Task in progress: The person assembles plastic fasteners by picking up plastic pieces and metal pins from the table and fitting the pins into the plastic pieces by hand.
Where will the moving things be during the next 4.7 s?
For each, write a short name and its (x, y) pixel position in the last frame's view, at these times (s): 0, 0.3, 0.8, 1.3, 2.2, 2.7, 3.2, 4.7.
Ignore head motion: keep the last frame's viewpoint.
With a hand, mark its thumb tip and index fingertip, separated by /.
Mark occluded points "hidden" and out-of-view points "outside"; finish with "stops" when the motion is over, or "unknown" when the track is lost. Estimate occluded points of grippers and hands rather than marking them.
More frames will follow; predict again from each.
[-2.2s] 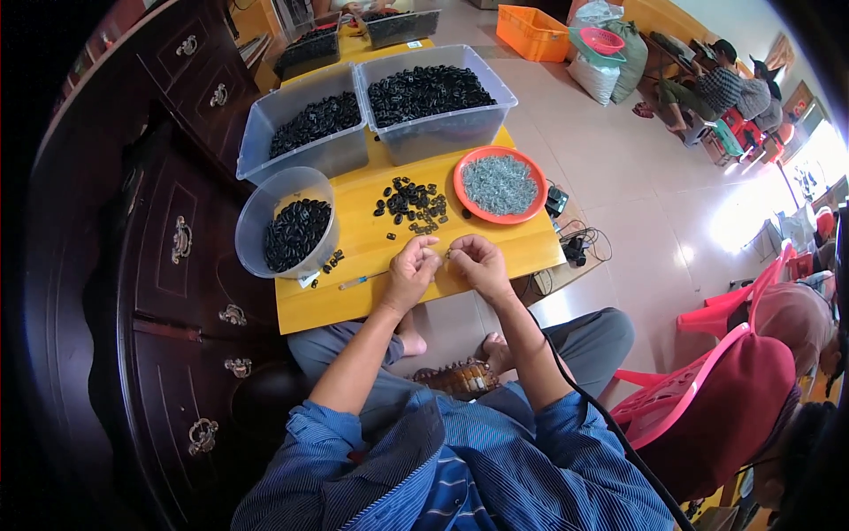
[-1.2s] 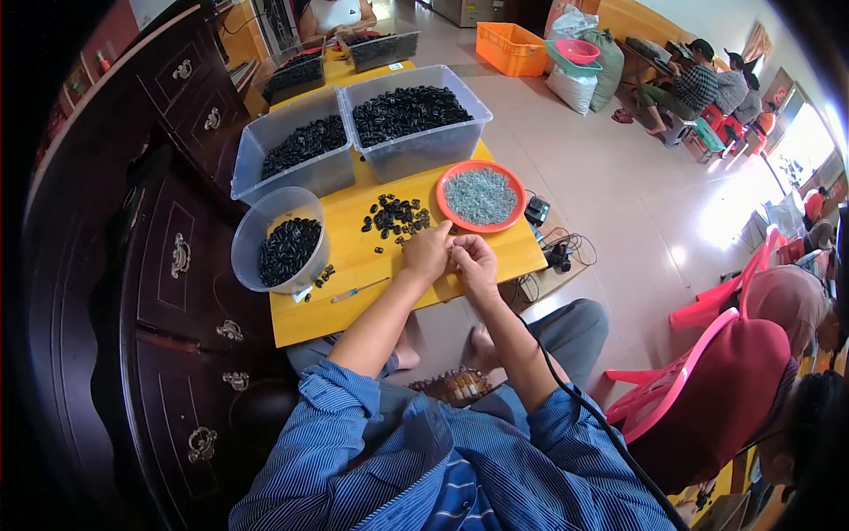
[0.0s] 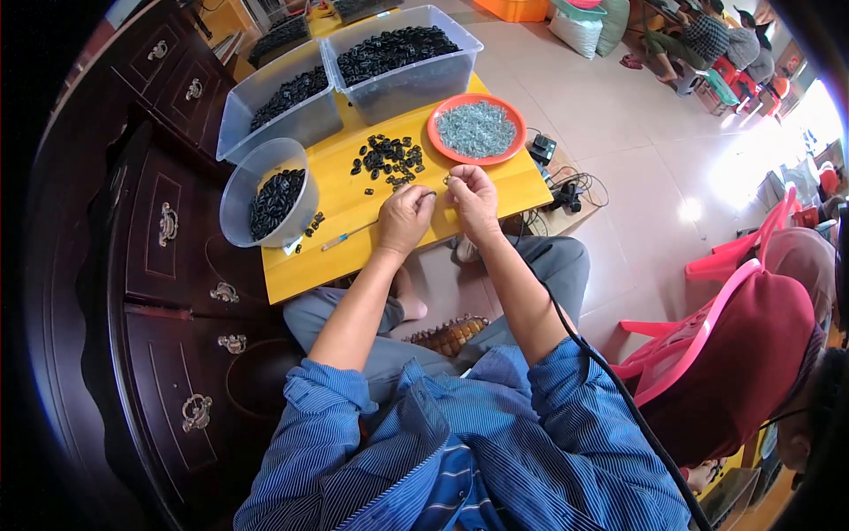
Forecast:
small black plastic fastener base: (447, 181) (446, 182) (442, 184) hidden hidden hidden hidden (417, 199)
black oval plastic fastener cap: (432, 194) (425, 190) (416, 189) (412, 196) (411, 195) (411, 195) (409, 196) (402, 197)
left hand: (432, 197)/(429, 195) (423, 192)/(422, 190) (414, 194)/(417, 187) (418, 198)/(416, 192) (419, 199)/(418, 192) (416, 198)/(416, 191) (410, 201)/(410, 193) (408, 211)/(405, 193)
right hand: (450, 177)/(453, 173) (450, 180)/(451, 175) (445, 181)/(445, 177) (467, 249)/(467, 243) (527, 218)/(530, 211) (554, 230)/(557, 220) (515, 285)/(514, 275) (421, 197)/(425, 191)

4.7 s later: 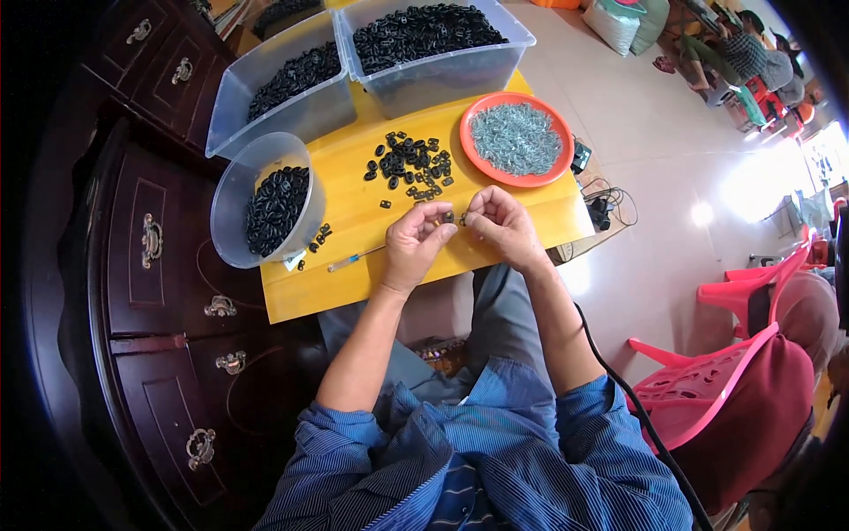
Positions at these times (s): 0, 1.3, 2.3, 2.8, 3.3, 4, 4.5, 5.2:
small black plastic fastener base: (463, 219) (460, 221) (455, 219) (452, 222) (436, 223) (430, 226) stops
black oval plastic fastener cap: (447, 216) (450, 217) (449, 221) (448, 224) (435, 223) (426, 228) stops
left hand: (450, 230)/(448, 208) (454, 229)/(450, 210) (455, 232)/(455, 213) (452, 233)/(453, 214) (448, 239)/(442, 210) (435, 239)/(434, 217) (431, 236)/(435, 217) (433, 240)/(427, 224)
right hand: (468, 218)/(473, 210) (468, 219)/(474, 211) (460, 223)/(465, 215) (456, 225)/(461, 217) (440, 221)/(447, 215) (438, 219)/(441, 215) stops

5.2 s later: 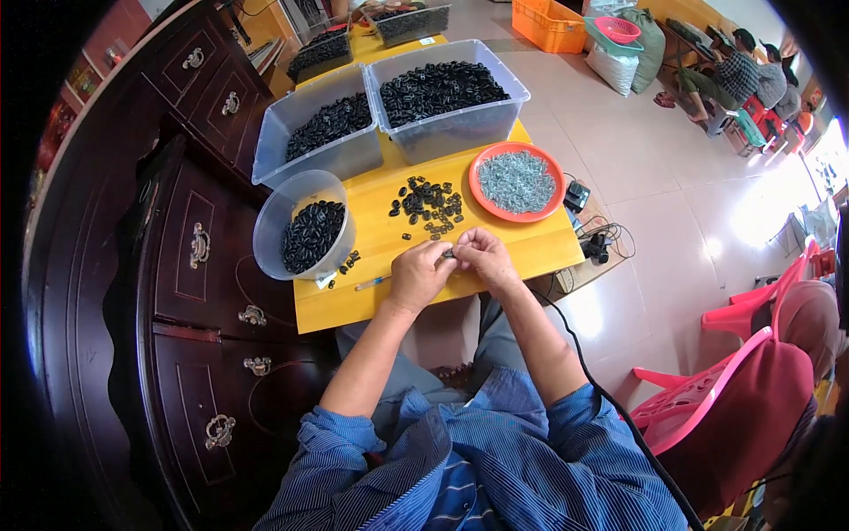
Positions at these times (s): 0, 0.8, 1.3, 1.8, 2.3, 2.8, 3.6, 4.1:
left hand: (454, 262)/(450, 248) (449, 261)/(447, 249) (448, 266)/(445, 255) (373, 210)/(370, 200) (389, 272)/(394, 266) (396, 291)/(398, 288) stops
right hand: (456, 249)/(460, 245) (456, 249)/(460, 244) (454, 251)/(458, 249) (443, 263)/(447, 260) (435, 268)/(439, 266) (407, 253)/(415, 243) (389, 243)/(395, 234) (385, 242)/(392, 235)

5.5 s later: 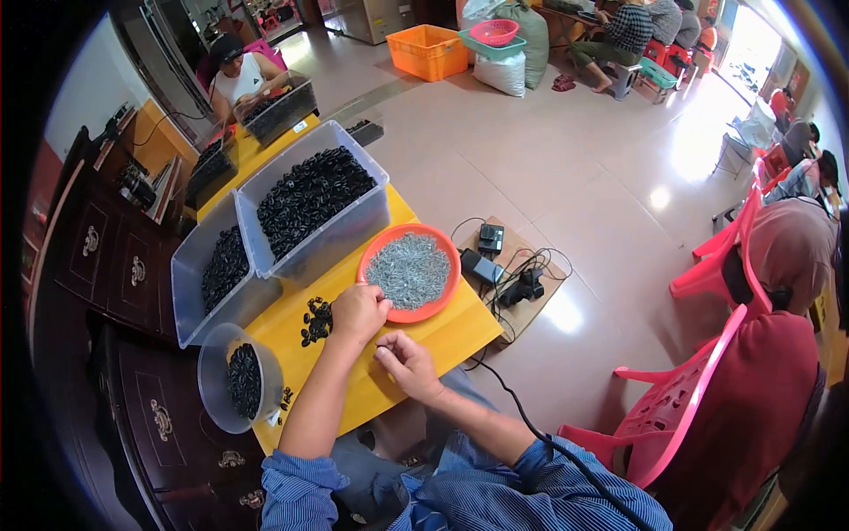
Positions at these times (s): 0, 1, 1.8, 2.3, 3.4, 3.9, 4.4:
small metal pin: hidden hidden (370, 324) hidden hidden hidden (350, 389)
left hand: (388, 302)/(381, 301) (382, 302)/(380, 301) (365, 327)/(368, 328) (345, 388)/(348, 390) stops
right hand: (379, 351)/(380, 345) (379, 356)/(379, 351) (389, 347)/(387, 341) (377, 363)/(376, 357) (366, 368)/(370, 362) (366, 385)/(365, 378) (360, 382)/(361, 384)

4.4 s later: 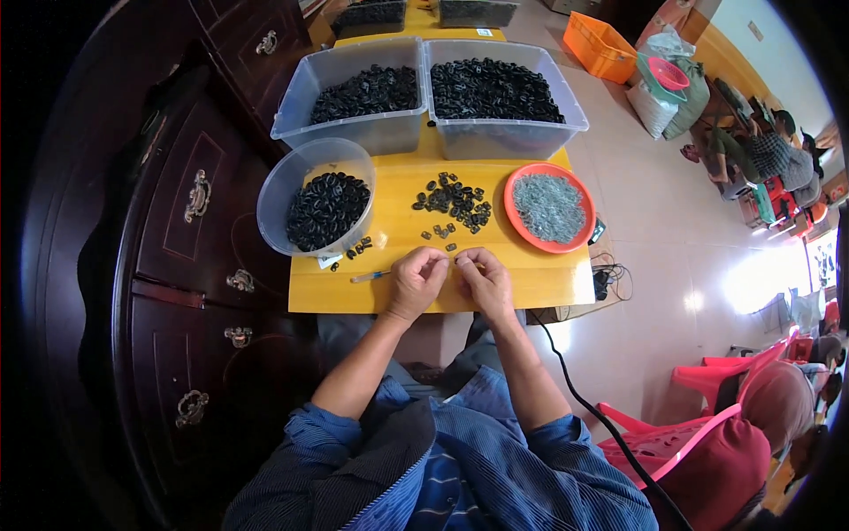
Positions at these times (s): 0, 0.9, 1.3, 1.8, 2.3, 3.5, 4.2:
small black plastic fastener base: (458, 260) (454, 264) (453, 263) (453, 264) (452, 265) (498, 264) (504, 262)
left hand: (443, 261)/(442, 262) (444, 265)/(444, 263) (442, 265)/(443, 264) (441, 265)/(442, 264) (441, 264)/(442, 263) (453, 268)/(455, 256) (479, 260)/(477, 254)
right hand: (463, 258)/(460, 261) (461, 263)/(458, 265) (460, 263)/(457, 265) (460, 262)/(458, 265) (459, 263)/(456, 265) (504, 263)/(505, 263) (507, 265)/(506, 256)

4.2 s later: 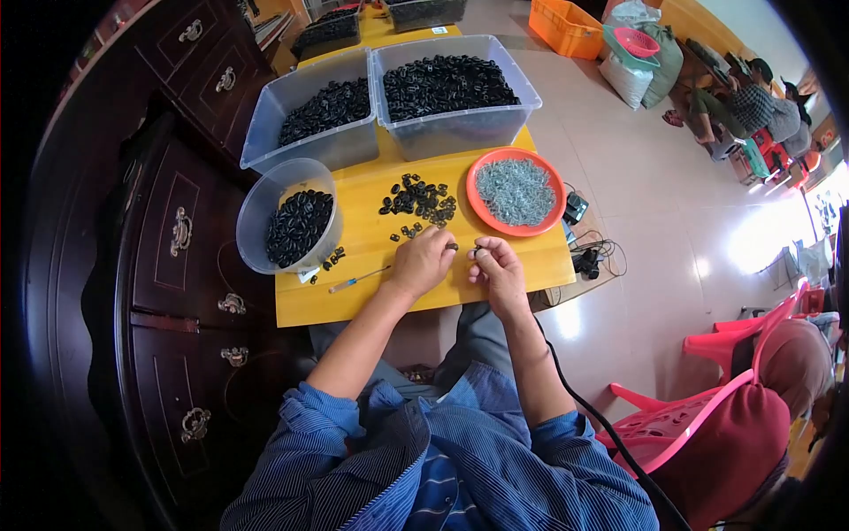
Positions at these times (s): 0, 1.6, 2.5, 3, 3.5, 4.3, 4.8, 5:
small black plastic fastener base: (478, 250) (474, 254) (462, 260) (456, 263) (452, 264) (448, 268) stops
black oval plastic fastener cap: (452, 246) (444, 264) (436, 260) (441, 262) (445, 264) (444, 269) stops
left hand: (453, 251)/(451, 245) (442, 266)/(444, 261) (438, 265)/(438, 254) (444, 269)/(444, 255) (447, 275)/(446, 258) (448, 279)/(450, 260) (443, 276)/(440, 263) (444, 275)/(442, 262)
right hand: (481, 252)/(479, 243) (480, 251)/(479, 243) (468, 257)/(467, 250) (461, 262)/(460, 257) (458, 265)/(456, 262) (453, 267)/(449, 270) (450, 263)/(446, 270) (453, 257)/(450, 273)

